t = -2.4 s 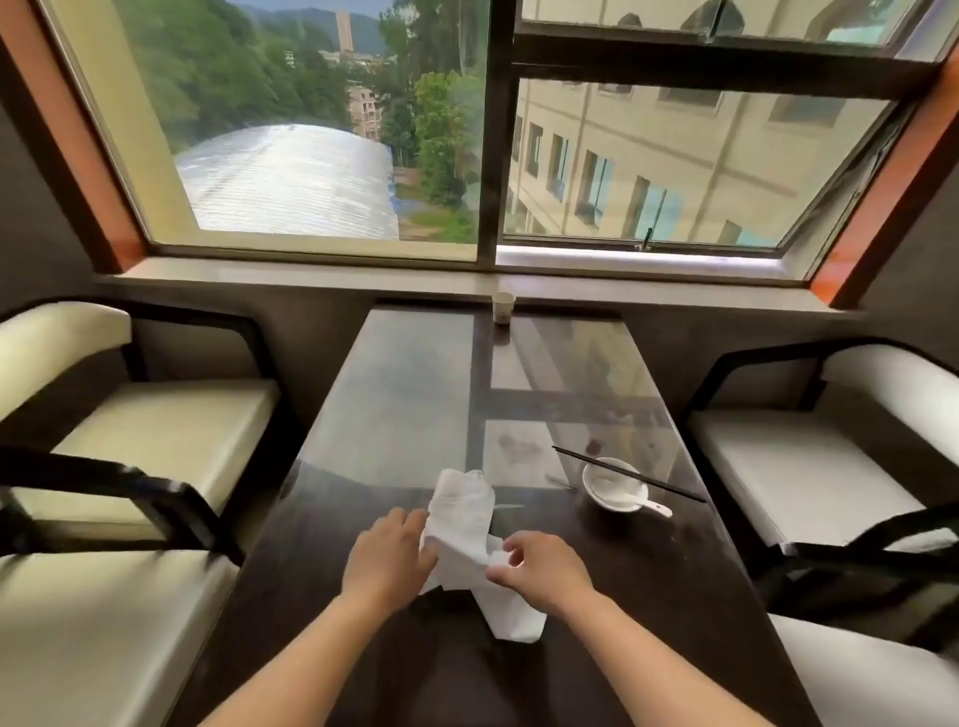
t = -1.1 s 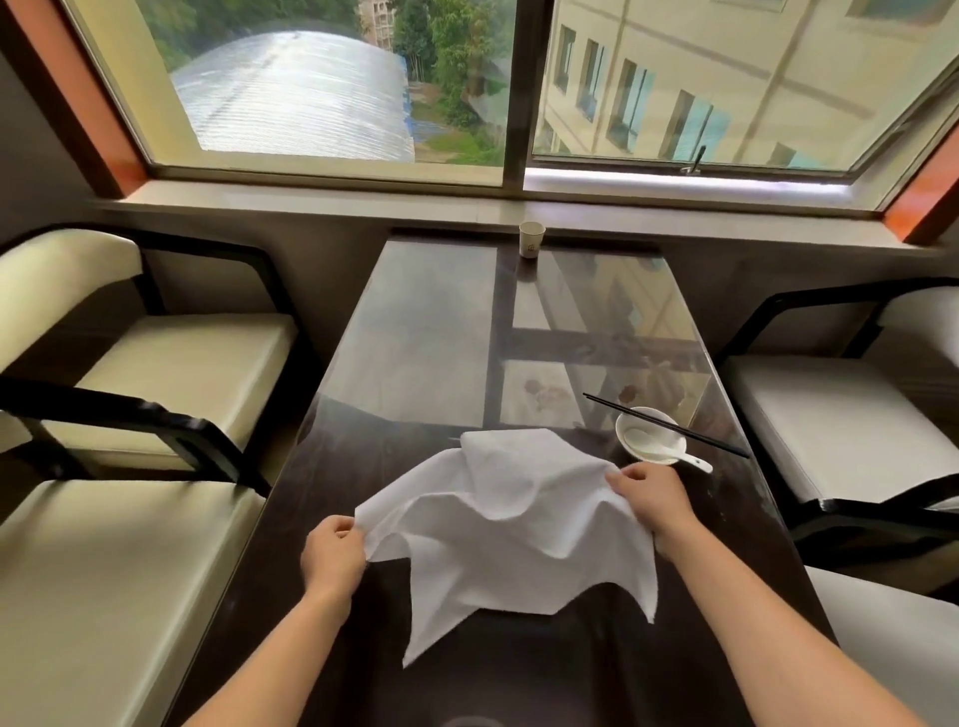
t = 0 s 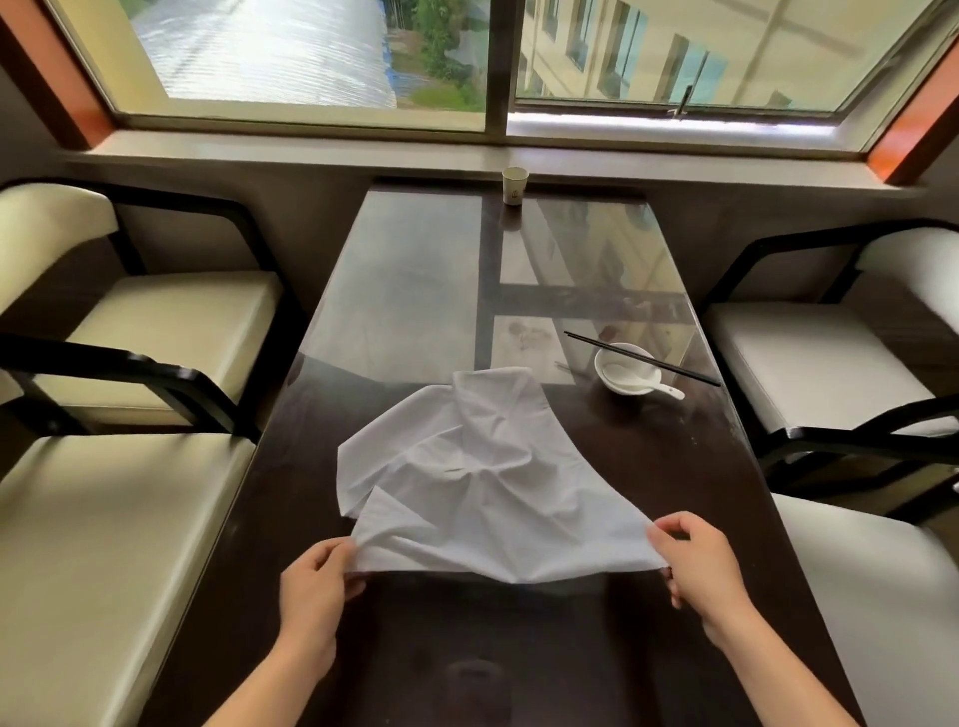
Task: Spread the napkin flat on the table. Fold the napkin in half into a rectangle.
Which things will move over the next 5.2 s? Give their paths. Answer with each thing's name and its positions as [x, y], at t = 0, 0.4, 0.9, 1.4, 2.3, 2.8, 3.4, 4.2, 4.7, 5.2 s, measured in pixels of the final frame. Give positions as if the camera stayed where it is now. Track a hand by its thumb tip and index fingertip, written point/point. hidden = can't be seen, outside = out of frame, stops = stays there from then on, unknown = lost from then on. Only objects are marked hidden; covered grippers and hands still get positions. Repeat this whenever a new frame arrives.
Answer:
white cloth napkin: [487, 487] [487, 529] [491, 534] [490, 520] [484, 514] [485, 522] [486, 527] [484, 526] [487, 511] [487, 541]
left hand: [348, 543]/[361, 542] [322, 609]/[335, 615] [345, 548]/[334, 535] [373, 426]/[375, 438] [438, 500]/[428, 453] [385, 562]/[355, 510] [370, 650]/[329, 598] [318, 642]/[331, 600] [311, 596]/[321, 582] [302, 593]/[305, 588]
right hand: [655, 529]/[650, 536] [664, 636]/[665, 650] [642, 581]/[658, 566] [595, 438]/[606, 412] [541, 494]/[547, 451] [583, 560]/[598, 511] [621, 661]/[668, 602] [658, 657]/[648, 626] [679, 609]/[676, 609] [689, 597]/[686, 600]

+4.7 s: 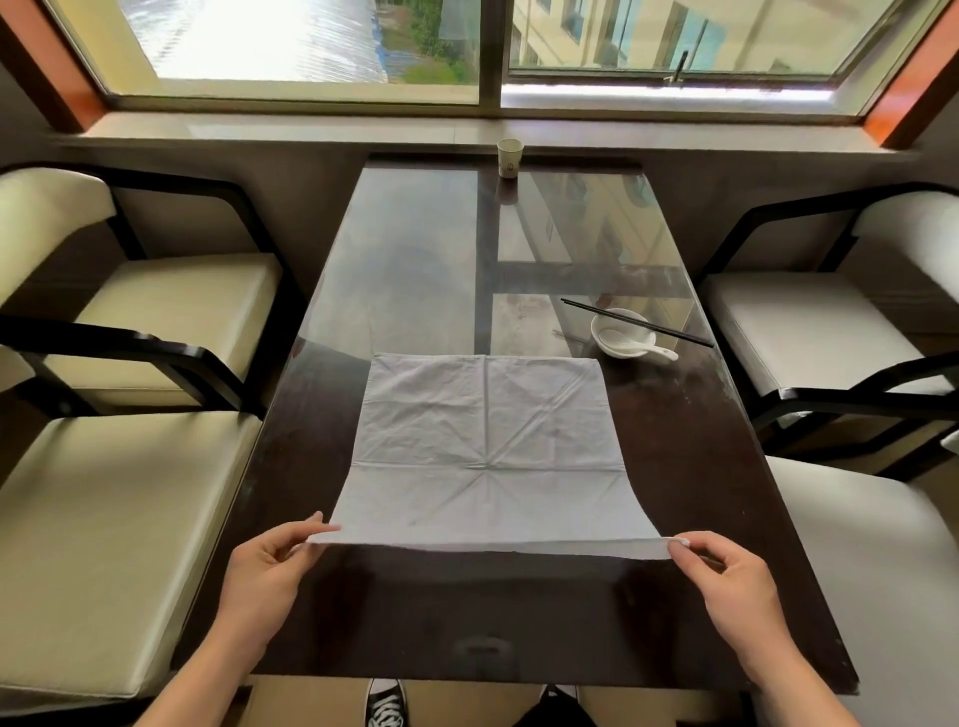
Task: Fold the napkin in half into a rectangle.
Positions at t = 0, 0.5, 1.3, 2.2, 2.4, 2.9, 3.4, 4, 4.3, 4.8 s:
white cloth napkin: [489, 462] [490, 488] [487, 449] [488, 444] [488, 444] [489, 438] [488, 435] [481, 442] [472, 446] [478, 453]
left hand: [325, 542]/[335, 529] [318, 539]/[321, 534] [353, 398]/[353, 395] [367, 383]/[364, 390] [368, 381]/[366, 391] [396, 421]/[384, 398] [427, 477]/[394, 433] [417, 481]/[387, 438] [404, 480]/[380, 431] [417, 506]/[408, 462]
right hand: [671, 546]/[668, 545] [679, 534]/[677, 535] [616, 394]/[615, 401] [597, 377]/[601, 392] [597, 377]/[603, 393] [598, 402]/[605, 393] [499, 504]/[502, 468] [611, 500]/[622, 478] [603, 502]/[613, 503] [613, 533]/[609, 495]

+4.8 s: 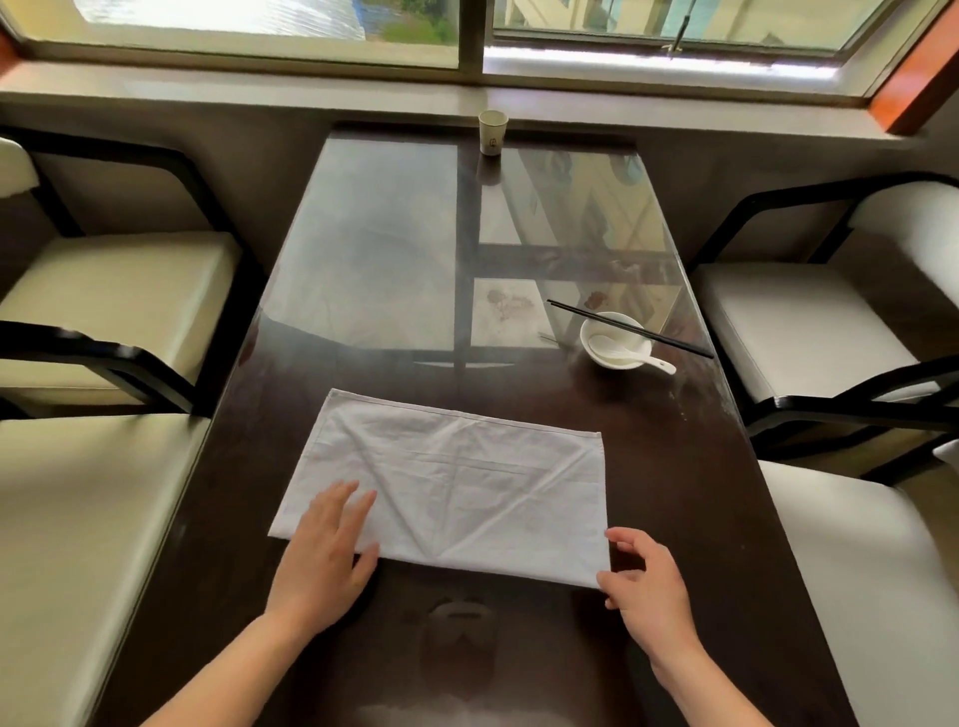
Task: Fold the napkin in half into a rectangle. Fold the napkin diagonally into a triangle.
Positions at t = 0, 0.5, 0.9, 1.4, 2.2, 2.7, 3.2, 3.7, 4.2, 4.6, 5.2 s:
white cloth napkin: [451, 486] [456, 492] [455, 506] [423, 510] [426, 510] [422, 507] [426, 505] stops
left hand: [380, 549]/[371, 495] [464, 598]/[467, 576] [441, 599]/[455, 594] [444, 634]/[440, 608] [435, 612]/[428, 613] [431, 623]/[436, 601] [426, 637]/[435, 607] [420, 640]/[430, 605] [424, 640]/[430, 605] [426, 655]/[430, 612] [421, 642]/[429, 607]
right hand: [602, 579]/[599, 537] [623, 597]/[599, 557] [595, 591]/[590, 584] [545, 523]/[537, 515] [489, 457]/[489, 460] [508, 478]/[510, 447] [603, 527]/[615, 514] [652, 513]/[626, 508] [613, 525]/[618, 503] [632, 510]/[626, 507] [613, 514]/[617, 519]

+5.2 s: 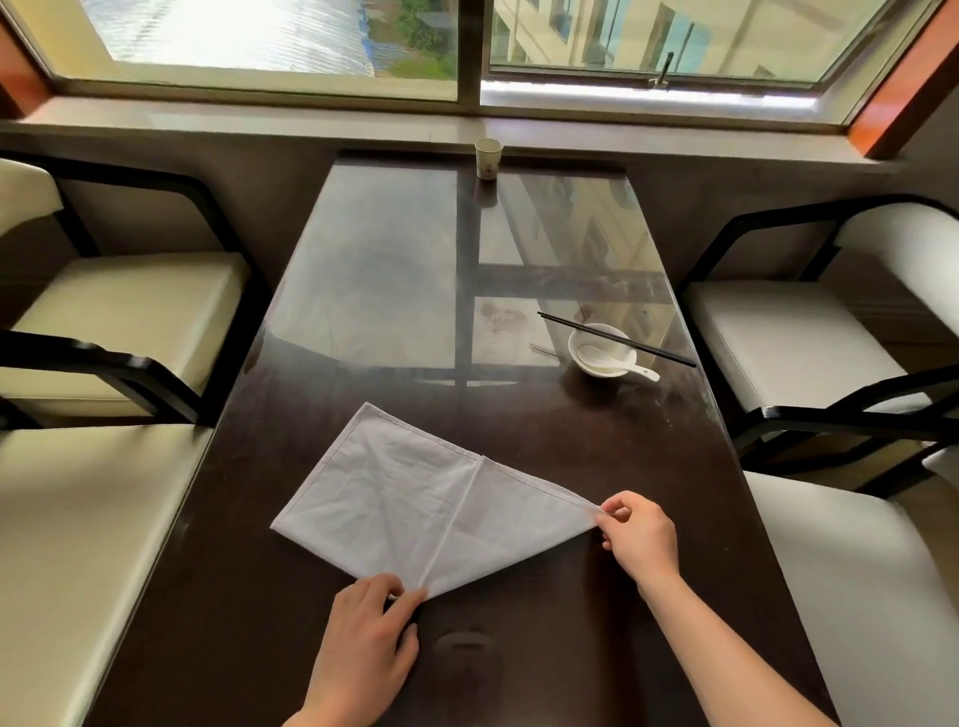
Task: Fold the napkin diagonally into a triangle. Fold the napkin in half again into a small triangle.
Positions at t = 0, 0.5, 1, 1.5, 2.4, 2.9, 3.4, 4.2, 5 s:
white cloth napkin: [424, 505] [434, 494] [434, 501] [441, 498] [462, 504] [461, 508] [462, 509] [453, 485] [455, 475]
left hand: [409, 633]/[418, 602] [320, 502]/[295, 482] [320, 541]/[312, 538] [368, 595]/[368, 595] [347, 524]/[342, 534] [343, 544]/[342, 539] [339, 561]/[348, 549] [357, 556]/[352, 566] [346, 553]/[340, 565]
right hand: [598, 514]/[601, 519] [601, 467]/[604, 452] [558, 472]/[568, 467] [527, 407]/[528, 408] [547, 505]/[555, 485] [513, 635]/[491, 608] [485, 643]/[490, 638] [446, 462]/[453, 467] [439, 444]/[445, 454]

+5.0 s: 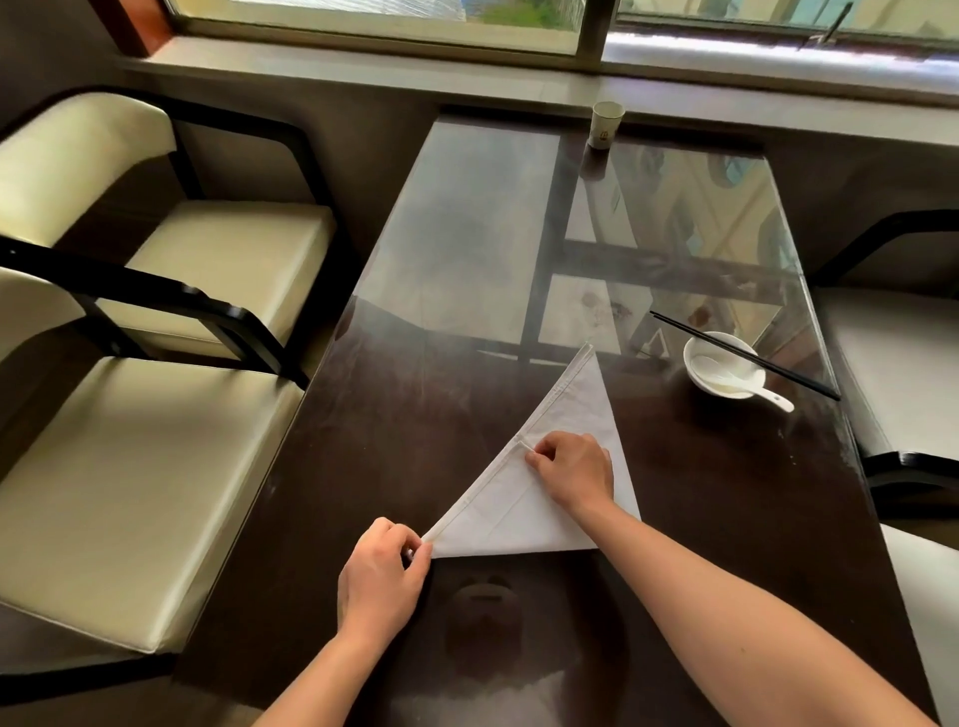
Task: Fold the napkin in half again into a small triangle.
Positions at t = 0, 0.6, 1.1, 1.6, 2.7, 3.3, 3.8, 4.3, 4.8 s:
left hand: [425, 544]/[420, 558] [414, 561]/[406, 571] [413, 553]/[414, 547] [434, 523]/[407, 517] [417, 547]/[413, 534] [418, 547]/[433, 535] [449, 561]/[452, 528] [457, 549]/[448, 549] [459, 513]/[446, 507]
right hand: [530, 446]/[534, 457] [516, 456]/[525, 463] [531, 468]/[539, 457] [626, 596]/[629, 552] [613, 593]/[624, 549] [596, 566]/[601, 552] [588, 578]/[599, 559] [588, 577]/[600, 553] [609, 574]/[609, 575]

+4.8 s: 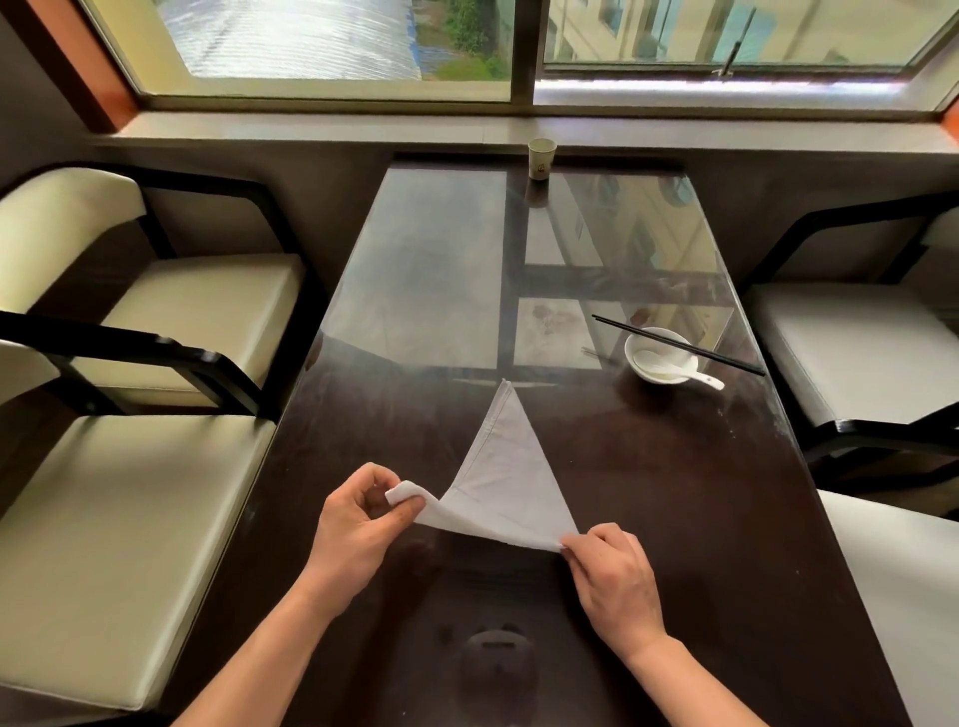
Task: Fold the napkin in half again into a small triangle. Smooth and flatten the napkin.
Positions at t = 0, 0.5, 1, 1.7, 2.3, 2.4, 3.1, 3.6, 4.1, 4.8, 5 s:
white cloth napkin: [502, 484] [505, 473] [511, 468] [516, 476] [513, 473] [511, 472] [492, 489] [491, 491] [488, 491] [506, 506] [504, 506]
left hand: [422, 504]/[408, 498] [474, 409]/[471, 402] [511, 379]/[511, 376] [515, 384]/[508, 381] [493, 399]/[489, 393] [483, 411]/[483, 401] [434, 508]/[416, 474] [509, 606]/[464, 543] [422, 605]/[442, 585] [376, 528]/[393, 534] [380, 524]/[392, 533]
right hand: [573, 554]/[572, 554] [567, 564]/[567, 544] [562, 523]/[567, 513] [558, 559]/[570, 540] [560, 563]/[571, 540] [565, 554]/[576, 540] [487, 599]/[488, 601] [550, 436]/[550, 398] [567, 452]/[571, 445] [601, 540]/[612, 548] [603, 542]/[610, 546]

